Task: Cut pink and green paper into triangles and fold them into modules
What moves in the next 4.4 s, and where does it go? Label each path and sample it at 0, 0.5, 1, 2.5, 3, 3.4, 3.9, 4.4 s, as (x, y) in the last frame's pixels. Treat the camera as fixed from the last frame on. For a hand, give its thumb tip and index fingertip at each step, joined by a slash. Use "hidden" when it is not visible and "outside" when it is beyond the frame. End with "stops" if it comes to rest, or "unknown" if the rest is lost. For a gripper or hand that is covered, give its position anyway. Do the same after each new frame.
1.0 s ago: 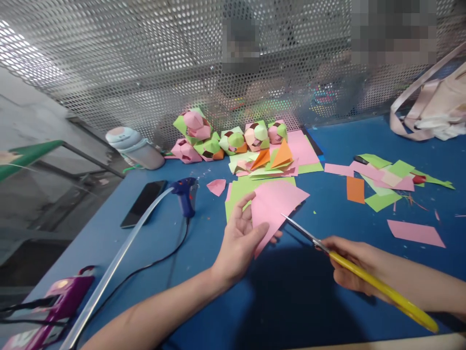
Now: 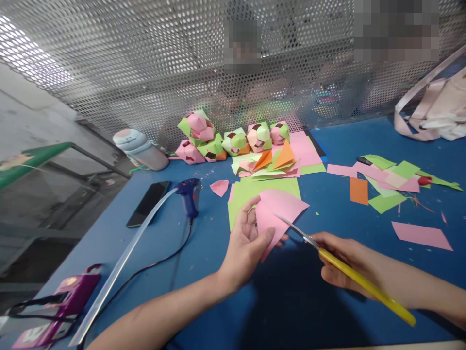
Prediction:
scissors with red and yellow handles: (333, 257) (330, 256) (326, 256) (321, 258) (316, 257) (317, 257) (330, 235) (326, 250)
pink paper folded into a triangle: (274, 218) (274, 216) (278, 216) (276, 229) (276, 236) (277, 243) (275, 230) (267, 210)
left hand: (275, 226)/(261, 199) (277, 226)/(261, 198) (281, 231)/(264, 201) (269, 221)/(263, 203) (273, 225)/(271, 222) (274, 226)/(273, 223) (273, 221)/(270, 216) (268, 219)/(266, 200)
right hand: (319, 267)/(306, 250) (315, 272)/(311, 260) (310, 270)/(305, 258) (303, 270)/(301, 256) (300, 270)/(298, 260) (302, 270)/(299, 258) (316, 244)/(314, 225) (334, 255)/(310, 237)

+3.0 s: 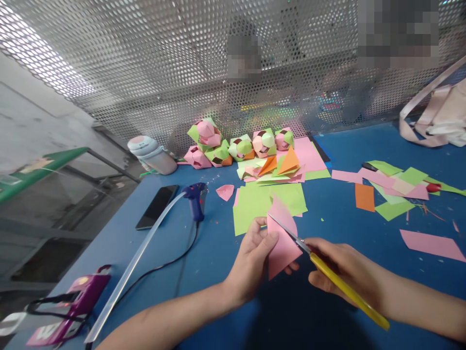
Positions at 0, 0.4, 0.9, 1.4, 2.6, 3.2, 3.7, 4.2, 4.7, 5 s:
scissors with red and yellow handles: (322, 263) (322, 264) (335, 242) (332, 258) (337, 261) (392, 201) stops
pink paper folded into a triangle: (281, 241) (282, 249) (280, 236) (271, 216) (299, 177) (304, 168) stops
pink paper piece: hidden (314, 213) (314, 213) (314, 213) (314, 213) (308, 196) (342, 226) (344, 232) (343, 239) (341, 239)
left hand: (278, 230)/(276, 228) (279, 231)/(278, 229) (278, 226)/(275, 222) (273, 225)/(271, 205) (319, 212)/(322, 195) (295, 194)/(293, 190) (324, 223)/(316, 215) (318, 249)/(326, 245) (317, 250)/(322, 244) (314, 242)/(318, 234)
right hand: (306, 276)/(304, 266) (308, 277)/(304, 264) (322, 251)/(319, 231) (340, 263)/(315, 244) (345, 269)/(322, 249) (397, 207)/(384, 193) (340, 210)/(335, 204) (340, 216)/(334, 214) (348, 229)/(342, 234) (344, 232)/(336, 231)

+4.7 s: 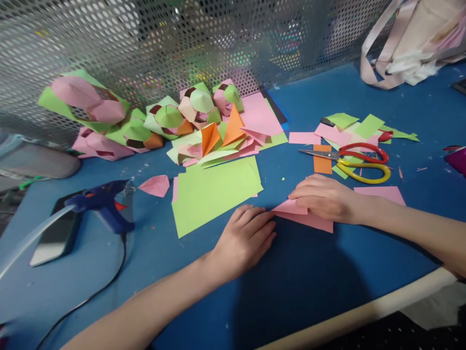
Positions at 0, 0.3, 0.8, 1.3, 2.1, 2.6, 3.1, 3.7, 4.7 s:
left hand: (272, 233)/(277, 225) (269, 226)/(272, 215) (269, 215)/(273, 210) (269, 212)/(274, 210) (269, 211)/(274, 210) (268, 212)/(272, 212) (268, 213)/(273, 212) (279, 229)/(288, 220) (310, 268)/(303, 223)

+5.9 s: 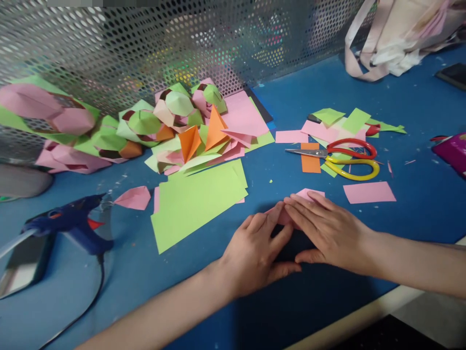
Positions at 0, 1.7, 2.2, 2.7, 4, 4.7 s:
scissors with red and yellow handles: (337, 157) hidden hidden hidden (339, 208) (336, 214)
pink paper piece: (295, 204) (251, 169) (253, 170) (256, 174) (265, 180) (276, 193)
left hand: (302, 270)/(291, 224) (261, 183)/(253, 167) (262, 185)/(253, 168) (264, 186)/(253, 172) (275, 192)/(265, 178) (286, 203)/(281, 189)

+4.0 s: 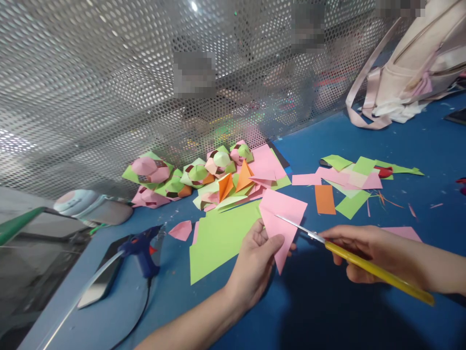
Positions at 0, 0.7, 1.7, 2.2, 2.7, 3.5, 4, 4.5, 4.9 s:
scissors with red and yellow handles: (345, 253) (340, 258) (343, 237) hidden hidden (360, 213) stops
pink paper piece: (281, 222) (289, 234) (287, 241) (246, 230) (258, 242) (269, 241) (287, 167) (269, 173) (265, 177)
small pink paper strip: hidden hidden (313, 251) (317, 225) (321, 199) (321, 199) hidden hidden hidden
green paper sheet: (220, 239) (220, 239) (220, 239) (220, 239) (220, 239) (220, 239) (220, 239) (220, 239) (211, 242)
left hand: (288, 233)/(282, 220) (297, 244)/(294, 231) (293, 240)/(290, 230) (256, 231)/(251, 224) (265, 242)/(261, 236) (275, 254)/(273, 241) (276, 258)/(276, 250) (278, 268)/(285, 261) (259, 255)/(263, 237)
right hand: (327, 238)/(324, 244) (329, 275)/(312, 249) (328, 230)/(323, 233) unknown

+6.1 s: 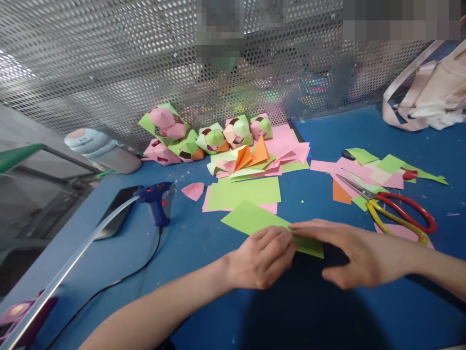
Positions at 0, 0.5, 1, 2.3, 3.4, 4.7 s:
green paper sheet: (268, 227) (317, 258) (336, 263) (349, 252) stops
left hand: (291, 256)/(297, 247) (296, 263)/(292, 265) (305, 269)/(311, 261) (298, 250)/(296, 236) (286, 220)/(291, 221) (285, 218)/(292, 223)
right hand: (317, 258)/(290, 236) (314, 214)/(300, 208) (309, 223)/(301, 207) (320, 211)/(317, 214) (319, 234)/(309, 233) (320, 243)/(311, 240)

